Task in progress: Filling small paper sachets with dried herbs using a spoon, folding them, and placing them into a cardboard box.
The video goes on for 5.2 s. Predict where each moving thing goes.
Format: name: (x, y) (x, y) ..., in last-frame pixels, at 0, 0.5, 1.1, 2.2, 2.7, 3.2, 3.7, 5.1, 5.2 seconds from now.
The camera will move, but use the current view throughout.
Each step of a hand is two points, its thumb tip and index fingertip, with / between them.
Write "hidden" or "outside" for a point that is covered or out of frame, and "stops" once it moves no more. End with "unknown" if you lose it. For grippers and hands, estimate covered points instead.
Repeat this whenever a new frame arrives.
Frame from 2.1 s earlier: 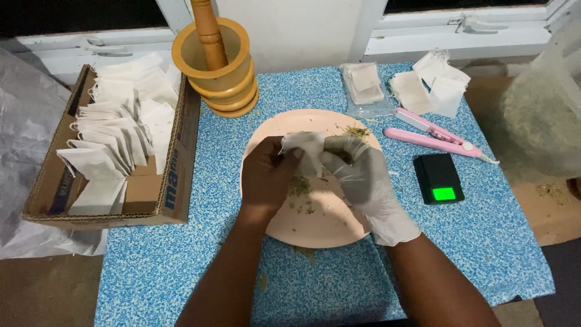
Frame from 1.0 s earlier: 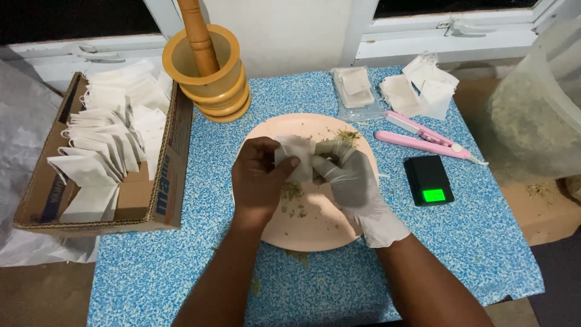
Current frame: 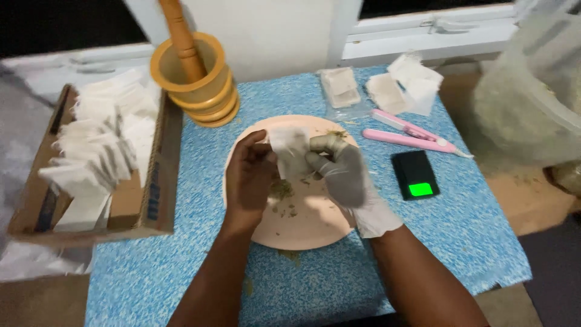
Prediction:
filled white paper sachet: (291, 151) (412, 140) (418, 156) (416, 159) (416, 159) (416, 159) (416, 159) (417, 159) (421, 158)
right hand: (307, 157)/(304, 149) (430, 150)/(430, 139) (435, 162)/(435, 154) (446, 160)/(442, 155) (446, 159)/(442, 155) (446, 160)/(442, 155) (445, 160)/(442, 156) (431, 160)/(432, 148) (435, 158)/(433, 149)

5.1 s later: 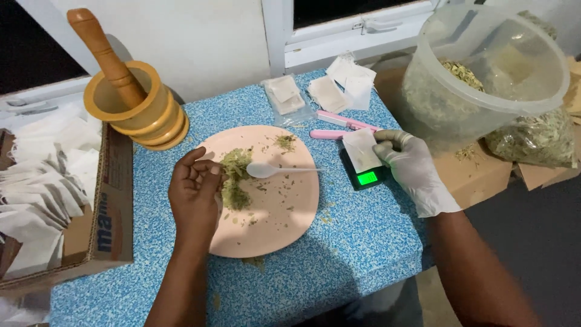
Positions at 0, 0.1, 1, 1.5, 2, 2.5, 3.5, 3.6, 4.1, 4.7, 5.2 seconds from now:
filled white paper sachet: (362, 150) (366, 149) (224, 164) (190, 171) outside (21, 230) outside stops
left hand: (214, 169)/(204, 150) (213, 169)/(203, 150) (203, 168)/(199, 147) (176, 167)/(171, 147) outside (0, 235)/(5, 226) outside (3, 266)/(11, 264) (60, 269)/(39, 246) (45, 257)/(48, 263) (29, 258)/(43, 255)
right hand: (373, 149)/(373, 138) (377, 147)/(375, 139) (240, 158)/(236, 155) (227, 169)/(227, 159) (238, 169)/(231, 165) (240, 169)/(234, 163) (241, 166)/(236, 164) (239, 167)/(234, 161) (237, 167)/(232, 160) (240, 168)/(234, 160) (242, 168)/(236, 160)

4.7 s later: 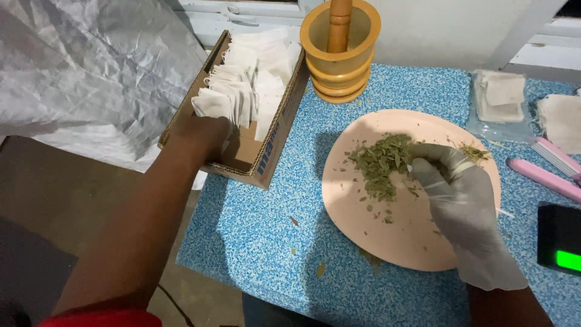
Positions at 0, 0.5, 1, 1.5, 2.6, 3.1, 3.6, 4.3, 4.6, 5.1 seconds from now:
filled white paper sachet: (208, 147) (208, 147) (208, 147) (208, 147) hidden hidden hidden hidden hidden (220, 134)
left hand: (219, 150)/(219, 155) (208, 144)/(214, 146) (188, 131)/(199, 112) (192, 107)/(203, 99) (217, 154)/(222, 149) (218, 151)/(219, 155) (199, 138)/(203, 136) (217, 169)/(208, 156) (221, 143)/(210, 141) (194, 133)/(203, 137)
right hand: (415, 162)/(410, 150) (415, 163)/(411, 151) (413, 161)/(407, 151) (395, 172)/(392, 161) (397, 173)/(393, 163) (400, 173)/(397, 162) stops

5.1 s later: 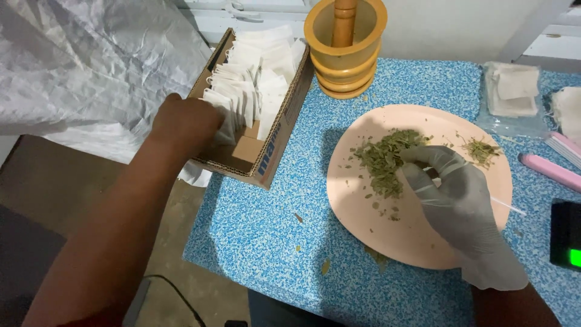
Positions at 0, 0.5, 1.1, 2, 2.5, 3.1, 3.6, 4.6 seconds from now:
left hand: (198, 129)/(207, 133) (206, 120)/(224, 103) (230, 145)/(232, 149) (215, 144)/(217, 148) (220, 109)/(213, 111) (376, 119)/(374, 104) (379, 120)/(383, 108) (375, 119)/(378, 109)
right hand: (409, 168)/(402, 157) (407, 166)/(400, 157) (404, 166)/(400, 154) (406, 166)/(401, 154) (406, 164)/(406, 149) (436, 146)/(431, 136) (580, 102)/outside outside/(572, 113)

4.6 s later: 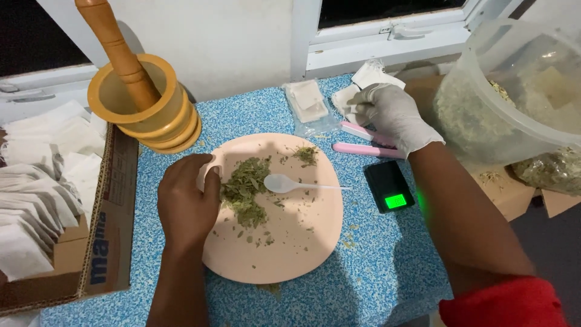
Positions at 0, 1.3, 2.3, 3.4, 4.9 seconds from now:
white paper sachet: (350, 103) (245, 187) (223, 180) (207, 178) (203, 184)
white plastic spoon: (297, 185) (297, 185) (296, 182) (301, 166) (271, 168)
left hand: (211, 167)/(210, 157) (224, 171)/(222, 152) (220, 174)/(206, 163) (194, 169)/(186, 157) (180, 170)/(187, 165)
right hand: (356, 111)/(348, 106) (276, 175)/(278, 145) (290, 180)/(285, 164) (307, 177)/(302, 165) (275, 169)/(275, 158)

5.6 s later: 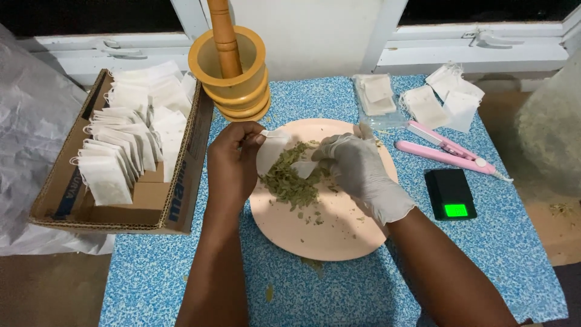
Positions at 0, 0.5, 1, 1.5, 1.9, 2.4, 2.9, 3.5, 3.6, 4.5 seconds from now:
white paper sachet: (271, 152) (271, 150) (281, 157) (303, 159) (313, 159) (313, 152) (315, 148) stops
white plastic spoon: (313, 165) (326, 160) (361, 149) (371, 130) (361, 125) (351, 124) stops
left hand: (257, 135)/(264, 131) (254, 133)/(262, 130) (263, 144)/(278, 142) (298, 155)/(292, 139) (300, 148)/(302, 141) (299, 145)/(299, 135) stops
right hand: (317, 168)/(314, 157) (334, 163)/(329, 153) (359, 150)/(356, 144) (375, 130)/(371, 122) (367, 128)/(364, 119) (357, 130)/(357, 120) (354, 129)/(350, 121) (356, 134)/(356, 126) stops

